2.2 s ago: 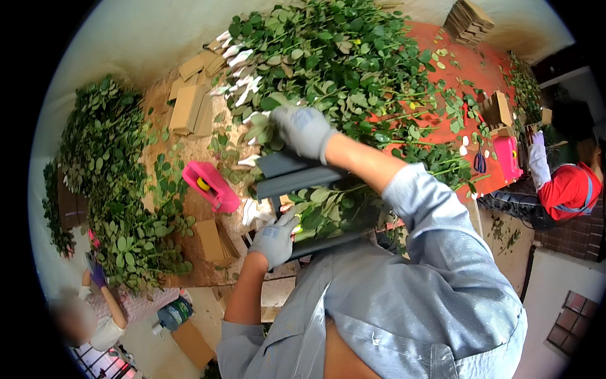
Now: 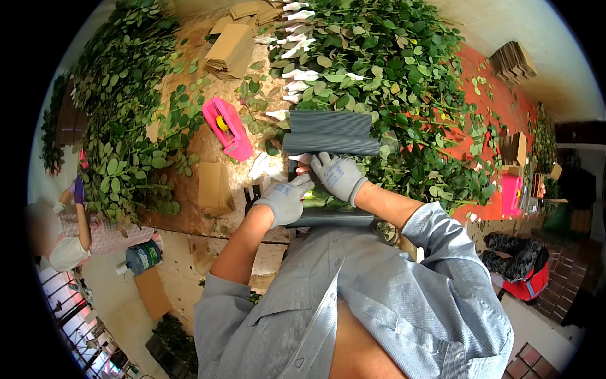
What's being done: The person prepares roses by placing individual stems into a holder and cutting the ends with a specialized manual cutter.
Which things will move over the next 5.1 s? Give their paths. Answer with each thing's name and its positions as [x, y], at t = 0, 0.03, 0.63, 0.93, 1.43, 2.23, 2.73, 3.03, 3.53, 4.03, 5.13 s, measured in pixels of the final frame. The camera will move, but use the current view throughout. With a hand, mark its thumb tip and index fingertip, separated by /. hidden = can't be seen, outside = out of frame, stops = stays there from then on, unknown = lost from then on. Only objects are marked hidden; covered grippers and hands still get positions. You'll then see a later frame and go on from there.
leafy rose stem: hidden hidden hidden hidden hidden hidden hidden hidden [384, 59] [371, 53] outside
left hand: [298, 201]/[310, 184] [298, 201]/[310, 184] [290, 167]/[293, 158] [283, 165]/[286, 160] [274, 176]/[271, 165] [293, 195]/[303, 181] [296, 201]/[299, 192] [297, 202]/[302, 190] [296, 203]/[299, 193] [295, 198]/[303, 185] [299, 199]/[306, 180]
right hand: [322, 172]/[318, 159] [321, 171]/[318, 158] [318, 169]/[315, 160] [318, 167]/[317, 160] [319, 169]/[315, 161] [346, 79]/[347, 71] [355, 98]/[359, 90] [347, 57]/[345, 53] [358, 59]/[358, 58] [368, 62]/[363, 54] [423, 14]/outside

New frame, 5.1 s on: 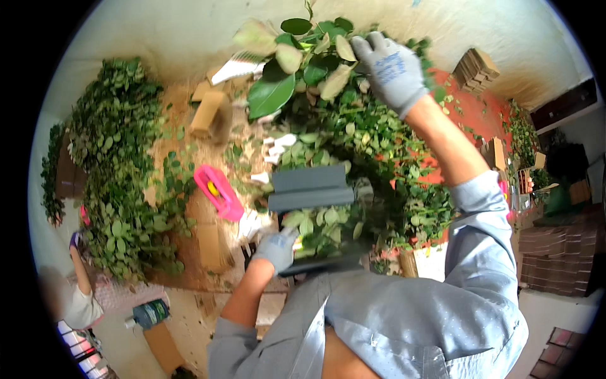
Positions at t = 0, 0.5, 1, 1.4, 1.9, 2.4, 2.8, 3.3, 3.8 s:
leafy rose stem: [336, 57] [343, 210] [333, 217] [329, 211] [328, 209] [327, 213] stops
left hand: [292, 250]/[296, 233] [291, 246]/[293, 234] [290, 248]/[292, 234] [293, 246]/[300, 230] [294, 244]/[300, 228] [300, 237]/[302, 222] [305, 244]/[309, 230] [291, 232]/[295, 224] [280, 222]/[277, 214]
right hand: [370, 63]/[359, 48] [364, 212]/[365, 208] [318, 229]/[316, 219] [322, 214]/[322, 208] [314, 215]/[310, 207] [314, 219]/[309, 210] [311, 218]/[302, 207] [312, 216]/[308, 206] [315, 218]/[308, 208]

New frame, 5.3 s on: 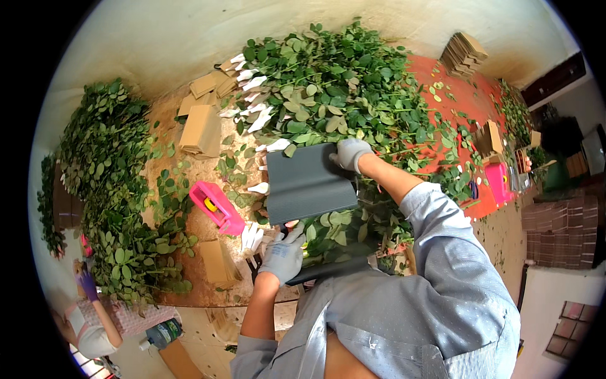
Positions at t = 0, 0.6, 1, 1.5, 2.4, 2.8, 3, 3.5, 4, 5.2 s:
dark grey corrugated wrapping sheet: [311, 184] [299, 173] [326, 264] [321, 250] [314, 229] [315, 230] [317, 231] [317, 231] [320, 225] [320, 225]
brown cardboard divider: hidden hidden [217, 265] [217, 265] [211, 256] [198, 259] [248, 251] [305, 240] stops
left hand: [298, 252]/[303, 237] [261, 233]/[253, 218] [288, 268]/[292, 255] [295, 272]/[296, 259] [229, 262]/[199, 256] [213, 258]/[188, 254] [252, 252]/[250, 242] [297, 248]/[286, 250] [311, 275]/[309, 258] [310, 281]/[308, 265]
right hand: [330, 156]/[341, 153] [348, 151]/[346, 148] [322, 225]/[319, 231] [311, 254]/[310, 239] [310, 253]/[312, 236] [309, 254]/[310, 236] [309, 253]/[309, 238] [306, 235]/[316, 240] [306, 236]/[307, 226] [343, 115]/[341, 113]

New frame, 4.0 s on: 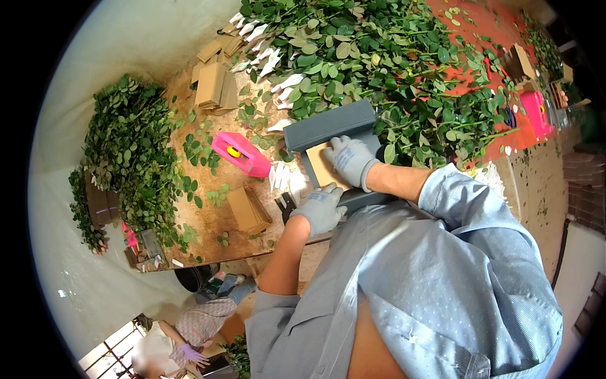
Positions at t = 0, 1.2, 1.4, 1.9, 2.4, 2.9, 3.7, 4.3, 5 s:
leafy rose stem: hidden [355, 38] outside [376, 155] [367, 169] [365, 173] [367, 180] stops
white mesh bud sleeve: hidden hidden [287, 2] [298, 58] [310, 120] [321, 177] [327, 185] [332, 194] [296, 222]
left hand: [342, 208]/[338, 191] [341, 215]/[339, 199] [344, 212]/[340, 199] [340, 204]/[339, 200] [341, 204]/[338, 201] [340, 205]/[337, 203] [333, 204]/[332, 190] [324, 195]/[319, 193] [284, 214]/[281, 208]
right hand: [333, 168]/[333, 157] [354, 44]/[352, 43] [373, 11]/[370, 1] [397, 155]/[392, 148] [325, 167]/[326, 154] [341, 174]/[327, 166] [343, 182]/[331, 174] [346, 183]/[339, 179] [347, 181]/[338, 179]

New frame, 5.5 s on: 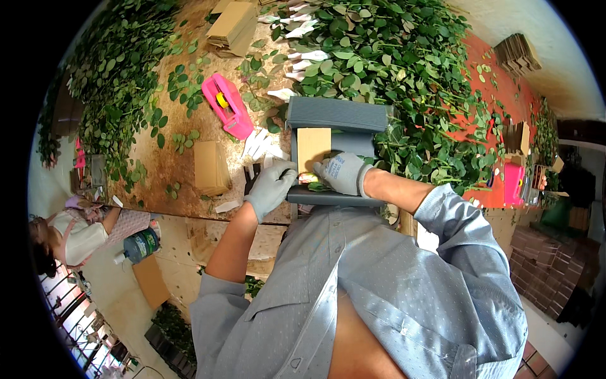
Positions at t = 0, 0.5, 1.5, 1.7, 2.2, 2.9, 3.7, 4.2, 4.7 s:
leafy rose stem: [343, 185] [345, 186] [345, 186] [343, 187] [363, 175] stops
leafy rose stem: hidden hidden hidden hidden hidden [399, 77] [352, 97] hidden hidden
leafy rose stem: hidden hidden hidden hidden hidden hidden [394, 63] [377, 50] [426, 40]
left hand: [291, 172]/[295, 166] [292, 173]/[298, 167] [311, 201]/[315, 189] [320, 203]/[318, 188] [310, 204]/[309, 197] [310, 204]/[310, 194] [312, 202]/[315, 192] [316, 205]/[310, 195] [313, 200]/[313, 189]
right hand: [326, 175]/[319, 170] [325, 176]/[315, 170] [318, 181]/[313, 175] [316, 180]/[310, 175] [366, 36]/[363, 32] [399, 68]/[397, 61] [394, 63]/[393, 62] [382, 47]/[380, 44] [453, 51]/[441, 37]

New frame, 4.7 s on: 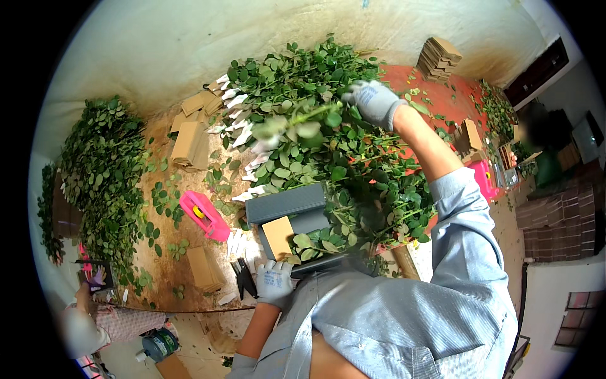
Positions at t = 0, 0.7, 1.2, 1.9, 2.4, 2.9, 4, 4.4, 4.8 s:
leafy rose stem: [333, 108] [336, 187] [334, 232] [326, 237] [325, 238] [324, 239] [325, 236] stops
left hand: [293, 276]/[290, 268] [295, 280]/[290, 265] [294, 277]/[290, 268] [294, 277]/[292, 265] [291, 275]/[289, 263] [272, 256]/[269, 254] [286, 277]/[289, 266] [285, 280]/[288, 271] [284, 288]/[285, 276]
right hand: [357, 105]/[345, 97] [363, 189]/[356, 181] [349, 225]/[344, 218] [288, 250]/[286, 239] [293, 253]/[286, 247] [298, 255]/[287, 244] [292, 258]/[281, 246] [286, 138]/[282, 130] [296, 149]/[302, 148]

